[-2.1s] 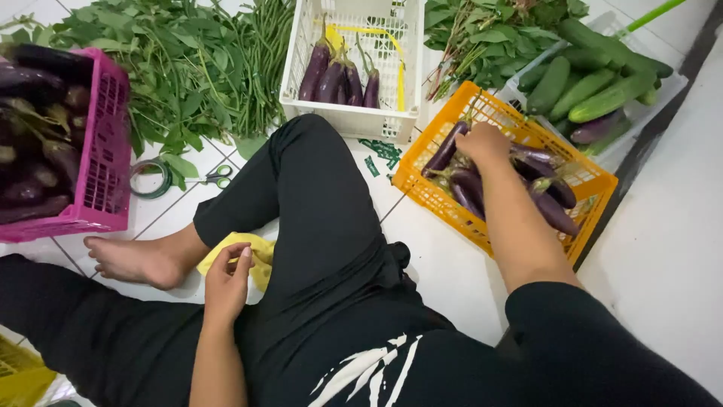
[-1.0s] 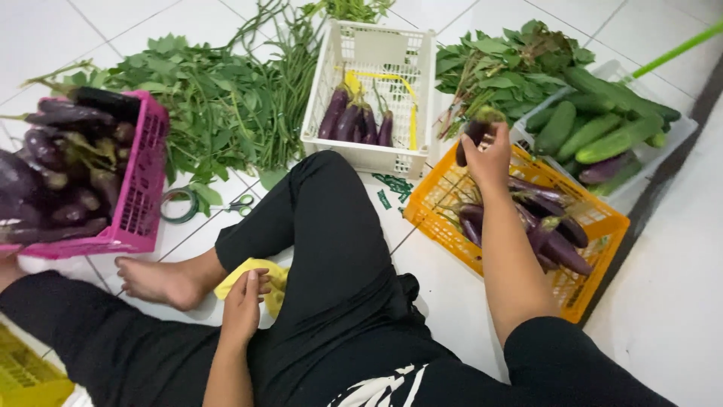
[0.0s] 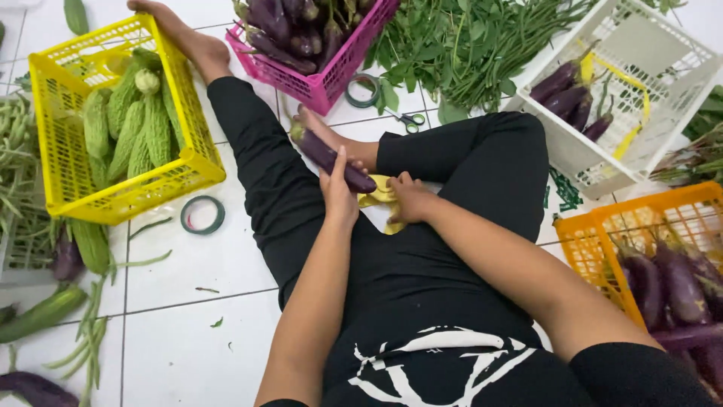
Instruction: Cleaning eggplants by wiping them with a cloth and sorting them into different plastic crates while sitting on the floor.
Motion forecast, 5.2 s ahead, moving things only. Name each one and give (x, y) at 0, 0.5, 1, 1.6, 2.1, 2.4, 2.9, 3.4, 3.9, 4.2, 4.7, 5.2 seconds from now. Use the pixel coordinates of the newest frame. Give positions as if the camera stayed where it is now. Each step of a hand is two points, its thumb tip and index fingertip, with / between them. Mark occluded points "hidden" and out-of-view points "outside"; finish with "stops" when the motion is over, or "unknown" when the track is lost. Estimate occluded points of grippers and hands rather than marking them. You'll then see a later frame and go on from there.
long purple eggplant: (330, 157) (356, 158) (372, 153) (366, 157) (383, 178) (347, 159) (384, 174) (387, 172) (407, 179) (370, 166) (391, 175) (368, 163)
yellow cloth: (384, 199) (450, 123) (386, 174) (349, 198) (371, 174) (356, 185) (412, 179) (421, 174) (421, 187) (412, 156) (417, 185) (427, 166)
left hand: (342, 147)/(338, 154) (370, 154)/(352, 149) (359, 153)/(368, 142) (372, 170)/(384, 171) (385, 162)/(395, 159) (353, 157)/(365, 148) (409, 177)/(395, 149) (406, 168)/(402, 152) (437, 192)/(428, 156) (379, 154)/(389, 169) (421, 178)/(407, 150) (370, 152)/(378, 159)
right hand: (392, 222)/(390, 187) (458, 137)/(471, 117) (375, 208)/(370, 188) (356, 223)/(347, 193) (382, 187)/(374, 160) (371, 200)/(362, 177) (428, 143)/(417, 153) (447, 147)/(429, 151) (435, 139)/(425, 155) (417, 162)/(412, 137) (432, 144)/(420, 169) (463, 130)/(450, 143)

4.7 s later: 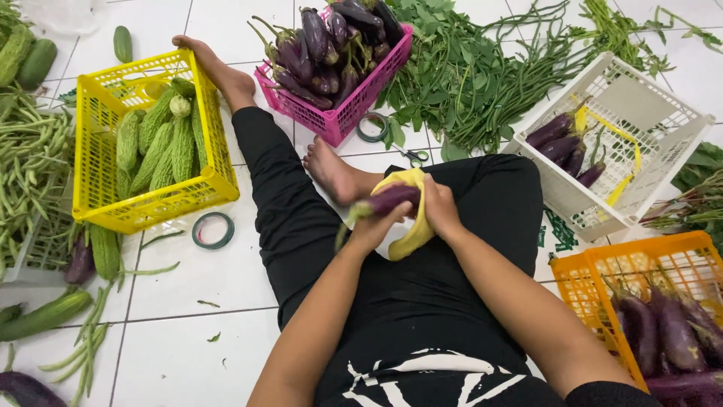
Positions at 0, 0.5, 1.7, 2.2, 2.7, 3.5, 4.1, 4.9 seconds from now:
long purple eggplant: (387, 201) (368, 189) (388, 177) (391, 164) (399, 177) (377, 173) (441, 178) (428, 185)
yellow cloth: (412, 213) (422, 195) (379, 198) (369, 178) (378, 196) (371, 202) (414, 189) (400, 201)
left hand: (414, 203)/(403, 179) (369, 179)/(377, 187) (376, 195)/(383, 193) (385, 176)/(396, 184) (392, 179)/(387, 191) (365, 179)/(364, 187) (372, 206)/(359, 173) (198, 54)/(189, 43)
right hand: (427, 175)/(416, 198) (456, 164)/(444, 175) (383, 207)/(390, 194) (386, 201)/(380, 186) (310, 318)/(288, 294) (319, 297)/(308, 268) (429, 178)/(432, 179) (412, 192)/(409, 191)

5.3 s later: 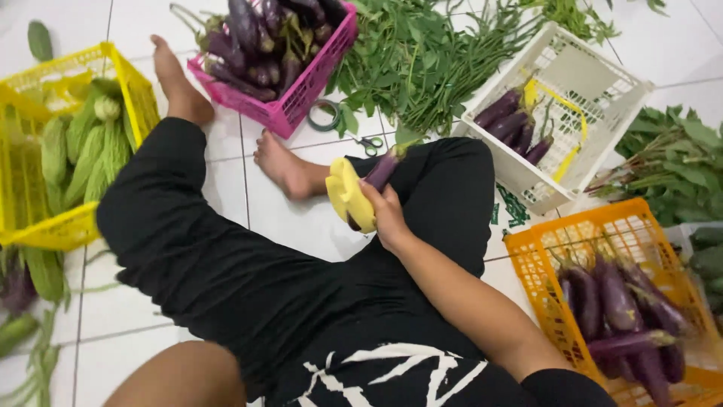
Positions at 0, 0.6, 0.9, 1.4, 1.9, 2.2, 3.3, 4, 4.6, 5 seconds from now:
long purple eggplant: (376, 180) (412, 144) (429, 125) (343, 114) (310, 97) (342, 119) (322, 97) (333, 97) (328, 95) (348, 114)
yellow cloth: (349, 196) (374, 176) (387, 170) (357, 163) (381, 68) (375, 105) (333, 119) (362, 119) (351, 127) (388, 103)
left hand: (154, 44)/(179, 46) (288, 154)/(319, 140) (356, 304)/(367, 232) (358, 112)/(360, 114) (293, 60)/(313, 78) (342, 95)/(348, 91) (314, 87)/(328, 93) (329, 90)/(335, 87) (324, 90)/(331, 87) (348, 100)/(354, 95)
right hand: (366, 185)/(362, 186) (394, 164)/(396, 158) (403, 151)/(398, 139) (355, 134)/(353, 151) (410, 52)/(393, 62) (354, 125)/(372, 101) (329, 135)/(331, 115) (349, 140)/(353, 119) (344, 147)/(346, 124) (373, 123)/(380, 107)

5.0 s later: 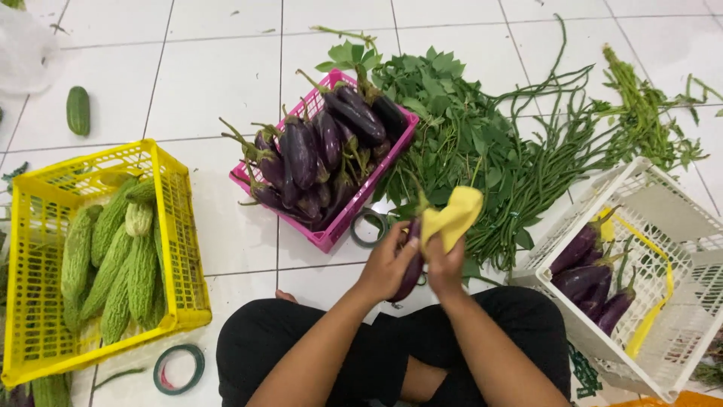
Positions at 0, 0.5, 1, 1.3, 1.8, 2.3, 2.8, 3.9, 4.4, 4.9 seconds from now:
long purple eggplant: (411, 254) (414, 259) (396, 232) (414, 266) (403, 241) (392, 242) (407, 234) (384, 236) (401, 234) (382, 229)
yellow cloth: (450, 219) (455, 222) (394, 282) (448, 230) (428, 254) (413, 230) (438, 218) (432, 239) (450, 222) (410, 239)
left hand: (414, 242)/(417, 226) (419, 244)/(418, 227) (392, 224)/(402, 218) (415, 239)/(422, 232) (402, 223)/(409, 224) (386, 227)/(396, 220) (411, 234)/(409, 219) (417, 242)/(408, 221) (412, 234)/(405, 222) (371, 229)/(384, 216)
right hand: (431, 242)/(439, 222) (431, 240)/(436, 239) (401, 290)/(409, 262) (430, 248)/(440, 229) (420, 292)/(420, 253) (395, 269)/(409, 234) (439, 241)/(435, 225) (438, 250)/(429, 249) (457, 229)/(453, 214) (400, 265)/(406, 238)

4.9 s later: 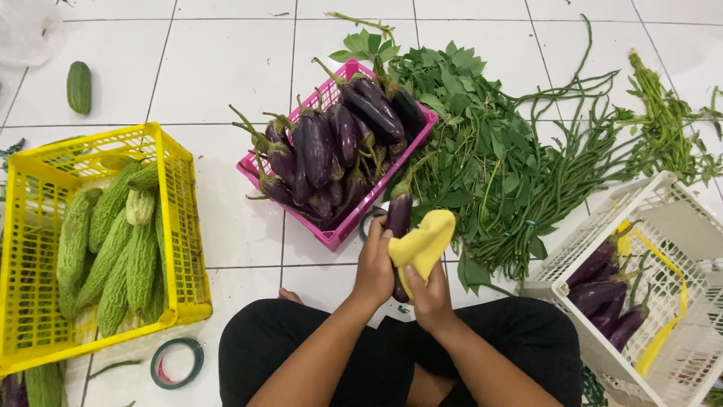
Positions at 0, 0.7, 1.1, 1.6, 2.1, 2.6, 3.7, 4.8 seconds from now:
long purple eggplant: (398, 235) (400, 236) (429, 263) (418, 243) (432, 249) (429, 262) (406, 232) (438, 294)
yellow cloth: (423, 245) (417, 256) (460, 232) (443, 253) (458, 237) (457, 225) (493, 234) (424, 239)
left hand: (387, 235)/(400, 222) (377, 227)/(398, 222) (434, 258)/(428, 235) (414, 236)/(415, 221) (438, 250)/(428, 225) (440, 257)/(428, 246) (438, 253)/(422, 228) (422, 294)/(441, 273)
right hand: (411, 272)/(418, 243) (408, 280)/(408, 258) (450, 249)/(459, 228) (428, 272)/(435, 251) (473, 238)/(456, 227) (460, 234)/(455, 226) (464, 242)/(476, 229) (434, 240)/(421, 243)

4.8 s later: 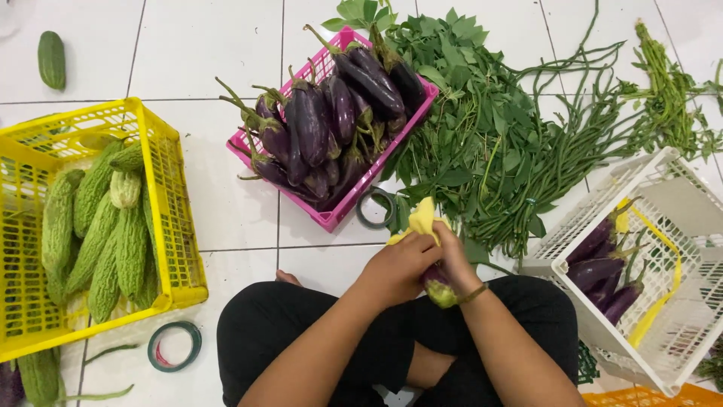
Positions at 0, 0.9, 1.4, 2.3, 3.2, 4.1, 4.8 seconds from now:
long purple eggplant: (435, 278) (416, 233) (430, 272) (434, 223) (441, 256) (408, 211) (413, 216)
yellow cloth: (420, 222) (460, 212) (444, 210) (472, 203) (468, 206) (404, 251) (399, 251)
left hand: (418, 279)/(439, 257) (445, 259)/(432, 230) (431, 280)/(447, 256) (431, 246)/(423, 227) (436, 255)/(440, 229) (398, 226)/(411, 202) (402, 224)/(416, 214)
right hand: (431, 223)/(417, 226) (468, 219)/(452, 209) (446, 220)/(437, 219) (485, 214)/(473, 199) (466, 215)/(468, 204) (395, 266)/(408, 239) (385, 267)/(402, 253)

